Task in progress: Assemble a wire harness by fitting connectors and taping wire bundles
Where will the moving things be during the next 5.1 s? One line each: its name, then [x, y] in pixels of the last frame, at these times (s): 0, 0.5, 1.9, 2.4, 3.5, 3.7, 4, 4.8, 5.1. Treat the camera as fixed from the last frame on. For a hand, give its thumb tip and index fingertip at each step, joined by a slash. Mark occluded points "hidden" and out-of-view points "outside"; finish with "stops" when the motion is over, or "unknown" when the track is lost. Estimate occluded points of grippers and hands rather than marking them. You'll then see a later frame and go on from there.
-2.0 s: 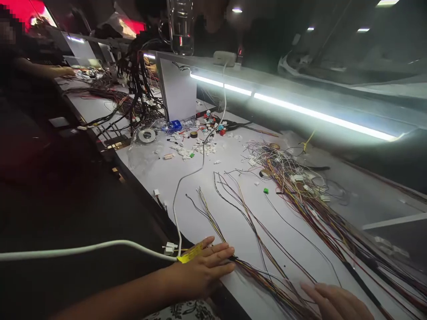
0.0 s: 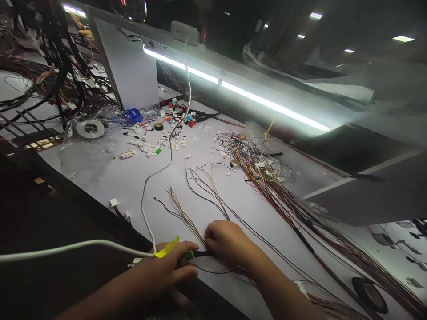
multicolored wire harness: [212, 255] [223, 258] [254, 270] [254, 270] [261, 268] [264, 270] [265, 271] [253, 267] [252, 267]
small green connector: [189, 255] [192, 263] [187, 235] [188, 239] [181, 235] [183, 237] [186, 238] [181, 232] [179, 226]
left hand: [194, 270]/[199, 251] [195, 270]/[201, 254] [187, 232]/[183, 245] [186, 239]/[185, 246] [179, 233]/[181, 239] [183, 232]/[182, 245] [184, 233]/[182, 249] [183, 234]/[183, 241] [176, 227]/[179, 239]
right hand: [214, 242]/[211, 246] [215, 241]/[215, 241] [204, 240]/[199, 246] [197, 243]/[196, 254] [196, 232]/[191, 236] [199, 238]/[196, 249] [201, 243]/[200, 253] [191, 235]/[193, 248] [187, 230]/[184, 237]

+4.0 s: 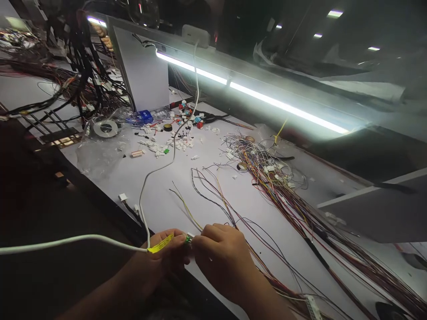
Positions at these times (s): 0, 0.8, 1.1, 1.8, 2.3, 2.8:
multicolored wire harness: [270, 283] [257, 277] [256, 276] [258, 278] [261, 277] [221, 243]
small green connector: [189, 239] [184, 233] [180, 227] [184, 227] [178, 186] [164, 190]
left hand: [187, 234]/[184, 250] [185, 234]/[185, 241] [179, 227]/[181, 239] [184, 225]/[184, 234] [179, 185]/[179, 184] [164, 188]/[163, 188]
right hand: [203, 245]/[202, 256] [193, 237]/[195, 250] [190, 231]/[186, 238] [193, 228]/[190, 235] [204, 237]/[198, 227] [236, 221]/[231, 221]

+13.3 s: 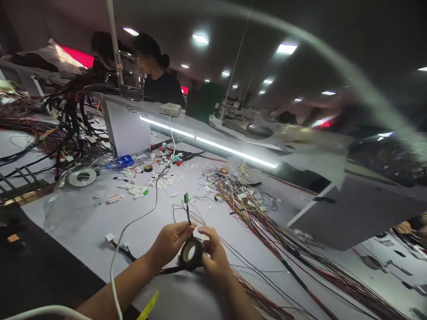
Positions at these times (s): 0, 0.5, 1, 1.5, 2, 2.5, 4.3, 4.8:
multicolored wire harness: [175, 269] [255, 296] [249, 296] [201, 280] [248, 299] [210, 274] [266, 316] [199, 272]
small green connector: [186, 197] [222, 216] [184, 196] [211, 201] [191, 190] [268, 240] hidden [203, 189]
black tape roll: [191, 253] [199, 260] [207, 266] [206, 265] [205, 264] hidden hidden [207, 294]
left hand: [194, 229]/[196, 234] [211, 239]/[209, 245] [201, 235]/[200, 244] [212, 250]/[212, 258] [203, 231]/[200, 243] [227, 245]/[219, 250] [228, 283]/[226, 285] [206, 244]/[209, 253]
right hand: [197, 252]/[196, 232] [199, 248]/[201, 235] [194, 262]/[195, 249] [198, 255]/[196, 244] [206, 267]/[205, 248] [211, 260]/[208, 246] unknown

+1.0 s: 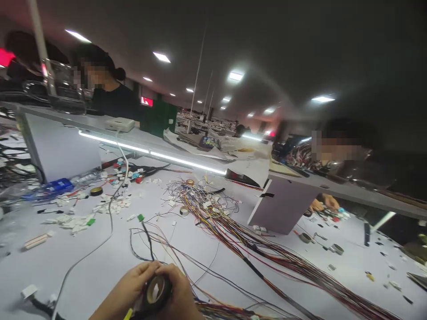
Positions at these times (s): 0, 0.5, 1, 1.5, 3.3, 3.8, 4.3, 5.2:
multicolored wire harness: [210, 309] [155, 313] [209, 313] [166, 300] outside [158, 303] [163, 309] [185, 296]
small green connector: [141, 218] [171, 217] [150, 209] [225, 244] hidden [164, 205] [164, 214] [143, 218]
black tape roll: [156, 292] [155, 291] [154, 290] hidden hidden outside [170, 303] outside
left hand: [159, 258]/[159, 270] [169, 271]/[171, 281] [162, 253]/[159, 269] [185, 261]/[178, 269] [190, 303]/[187, 307] [165, 267]/[171, 277] [169, 290]/[166, 305] [169, 281]/[164, 292]
right hand: [151, 294]/[153, 277] [156, 283]/[155, 271] [165, 294]/[165, 272] [172, 283]/[169, 268] unknown

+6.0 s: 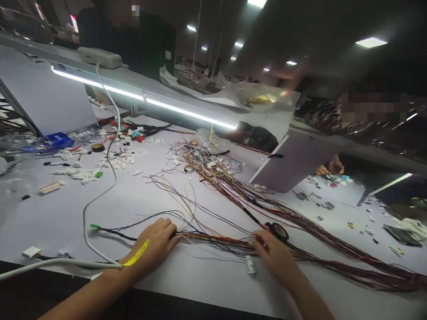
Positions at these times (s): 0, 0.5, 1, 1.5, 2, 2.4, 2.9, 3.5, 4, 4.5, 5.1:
multicolored wire harness: [213, 241] [207, 241] [191, 240] [177, 229] [153, 246] [149, 251] [151, 250] [168, 236] [182, 235] [178, 233] [155, 241]
white multi-pin connector: [250, 265] [221, 217] [190, 165] [118, 178] [105, 195] [104, 195] [107, 197] [108, 197] [111, 196] [107, 192] [111, 198]
left hand: [178, 237]/[176, 237] [128, 223]/[118, 229] [152, 191]/[158, 187] [120, 182]/[123, 179] [111, 191]/[113, 194] [103, 188]/[114, 188] [110, 190]/[116, 189] [111, 191]/[119, 192] [113, 192]/[121, 192] [110, 190]/[113, 188] [111, 195]/[120, 192]
right hand: [256, 245]/[252, 237] [246, 253]/[244, 256] [195, 178]/[192, 178] [148, 204]/[146, 192] [155, 227]/[150, 222] [154, 234]/[146, 227] [153, 234]/[146, 228] [171, 213]/[170, 215] [200, 201]/[200, 202] [183, 179]/[182, 176] [128, 197]/[127, 199]

